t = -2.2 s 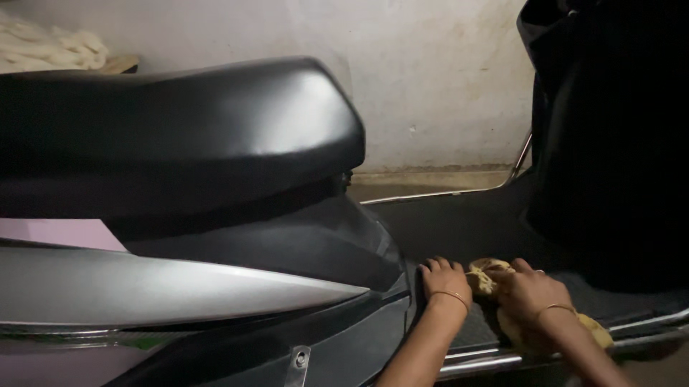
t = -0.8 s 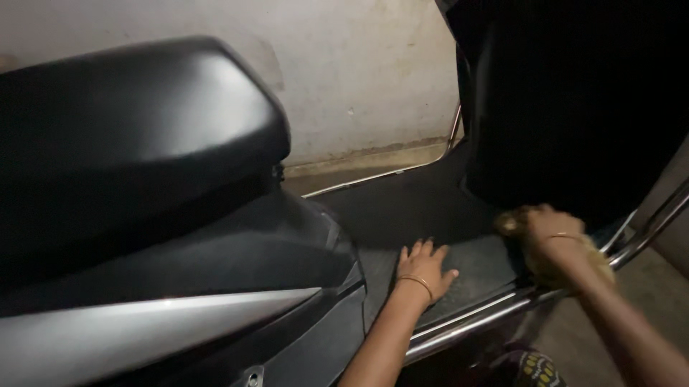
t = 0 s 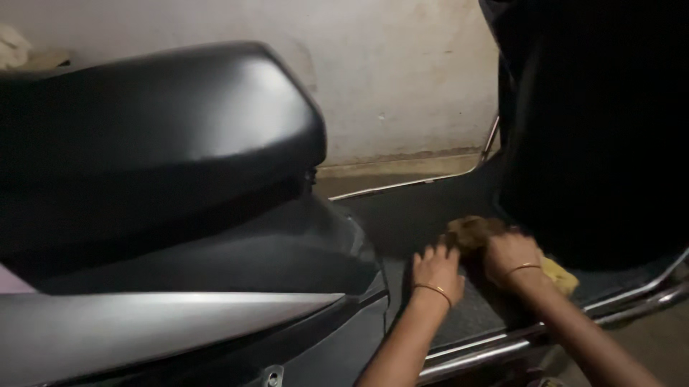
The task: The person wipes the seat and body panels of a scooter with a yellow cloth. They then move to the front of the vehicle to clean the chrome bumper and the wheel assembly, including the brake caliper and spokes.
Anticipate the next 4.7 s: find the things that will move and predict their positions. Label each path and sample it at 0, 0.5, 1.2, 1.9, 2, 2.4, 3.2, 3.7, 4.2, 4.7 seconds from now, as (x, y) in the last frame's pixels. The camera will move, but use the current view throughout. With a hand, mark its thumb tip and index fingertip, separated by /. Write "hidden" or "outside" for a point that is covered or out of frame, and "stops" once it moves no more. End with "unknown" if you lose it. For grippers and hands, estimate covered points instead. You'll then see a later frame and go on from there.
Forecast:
yellow cloth: (497, 249) (505, 257) (511, 241) (471, 256) (462, 251) (465, 234) (488, 267) (466, 285) (466, 284) (446, 291)
left hand: (460, 279)/(453, 247) (435, 269)/(416, 238) (439, 265)/(424, 244) (437, 273)/(414, 242) (433, 263)/(410, 233) (433, 266)/(416, 245) (433, 233)/(422, 225) (429, 237)/(426, 233) (413, 275)/(412, 265) (411, 284)/(406, 268)
right hand: (493, 254)/(497, 254) (487, 264)/(490, 253) (501, 239)/(500, 219) (449, 258)/(451, 244) (444, 252)/(440, 235) (453, 237)/(436, 216) (465, 272)/(469, 256) (466, 283)/(443, 265) (456, 292)/(452, 258) (423, 296)/(410, 270)

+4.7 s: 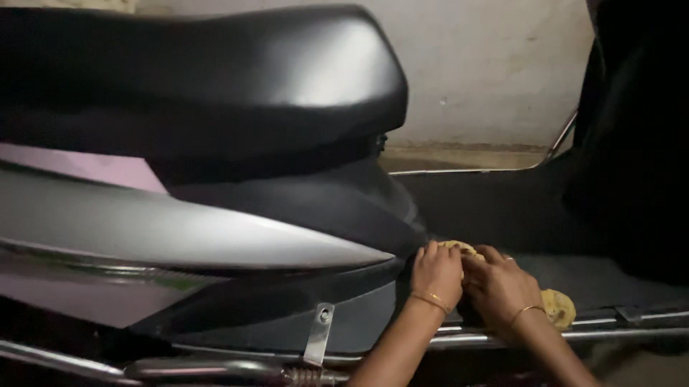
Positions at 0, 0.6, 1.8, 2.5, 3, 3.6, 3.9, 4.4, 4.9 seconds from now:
yellow cloth: (495, 284) (541, 296) (670, 324) outside outside (639, 253) outside outside outside
left hand: (457, 272)/(455, 255) (469, 314)/(477, 289) (600, 329)/(629, 283) (585, 342)/(602, 297) outside outside outside outside outside
right hand: (470, 284)/(460, 257) (541, 305)/(529, 279) (669, 344)/outside outside outside (666, 301)/(666, 277) outside outside outside

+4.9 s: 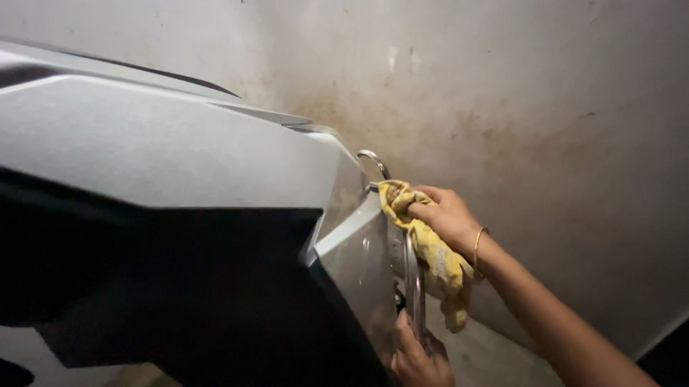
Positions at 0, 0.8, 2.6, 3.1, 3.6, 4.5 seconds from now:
yellow cloth: (428, 242) (384, 204) hidden hidden hidden (305, 261)
left hand: (427, 337)/(403, 306) (379, 292)/(362, 234) unknown
right hand: (411, 208)/(401, 198) (352, 174)/(339, 175) (305, 254)/(301, 246) (299, 253)/(295, 245) stops

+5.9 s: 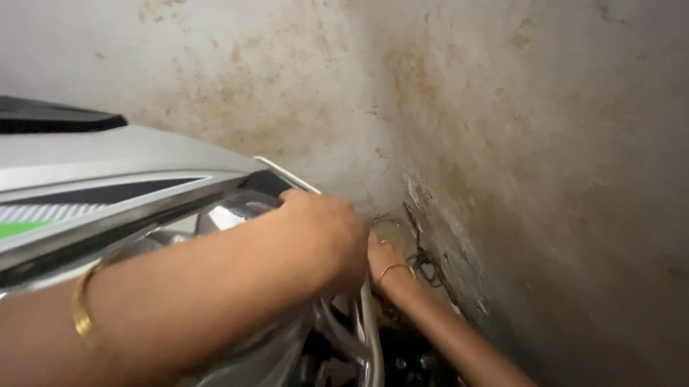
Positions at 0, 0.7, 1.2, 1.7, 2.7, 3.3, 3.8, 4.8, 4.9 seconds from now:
yellow cloth: hidden (372, 250) (370, 247) (368, 245) (378, 256) (416, 285) (390, 286) (390, 289) (389, 293)
left hand: (346, 283)/(350, 246) (363, 288)/(344, 269) (382, 294)/(366, 255) (381, 288)/(364, 255) (374, 281)/(363, 251) (371, 285)/(357, 266) (339, 288)/(330, 278) (353, 306)/(341, 271) (355, 306)/(343, 272)
right hand: (360, 250)/(368, 239) (363, 253)/(360, 234) (345, 261)/(338, 250) (365, 253)/(357, 243) (376, 253)/(365, 240) (352, 260)/(340, 245) (383, 263)/(371, 250) (388, 268)/(373, 251) (376, 278)/(365, 254)

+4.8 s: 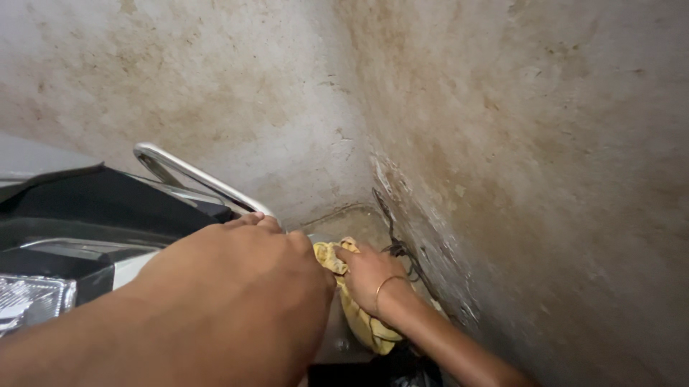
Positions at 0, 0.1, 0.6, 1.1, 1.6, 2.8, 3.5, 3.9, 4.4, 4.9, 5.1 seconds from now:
yellow cloth: (355, 296) (353, 303) (355, 294) (384, 300) (350, 297) (360, 276) (353, 341) (346, 372) (362, 247) (342, 243) hidden
left hand: (285, 372)/(272, 312) (288, 371)/(277, 313) (286, 369)/(268, 328) (283, 362)/(274, 321) (251, 377)/(258, 326) (242, 298)/(284, 264) (299, 341)/(311, 306) (308, 328)/(317, 287) outside/(373, 343) outside/(370, 345) outside/(379, 363)
right hand: (352, 272)/(336, 250) (337, 287)/(325, 255) (348, 275)/(337, 254) (309, 303)/(311, 282) (330, 266)/(333, 251) (354, 272)/(342, 249) (347, 286)/(358, 267) (324, 309)/(322, 293) (345, 305)/(343, 287) (351, 308)/(350, 288) (352, 307)/(351, 286)

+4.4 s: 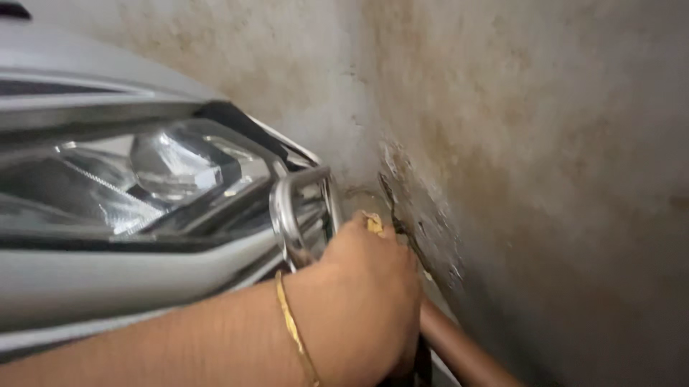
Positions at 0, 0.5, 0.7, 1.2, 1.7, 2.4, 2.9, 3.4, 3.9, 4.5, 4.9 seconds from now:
yellow cloth: (375, 226) (358, 221) hidden hidden hidden hidden (384, 273) (376, 272) (407, 317) (420, 329) (386, 326)
left hand: (395, 350)/(394, 286) (406, 316)/(392, 284) (422, 337)/(403, 289) (434, 354)/(406, 304) (391, 357)/(390, 301) (379, 374)/(376, 311) outside/(359, 382) (374, 353)/(358, 293) (349, 354)/(335, 304) (349, 355)/(341, 318) (345, 352)/(340, 319)
right hand: (361, 276)/(358, 261) (366, 278)/(364, 262) (367, 277)/(365, 260) (369, 271)/(367, 252) (370, 272)/(368, 251) (376, 279)/(374, 255) (387, 271)/(384, 249) (374, 289)/(362, 261) (408, 308)/(385, 280) (422, 317)/(402, 287) (381, 323)/(368, 282)

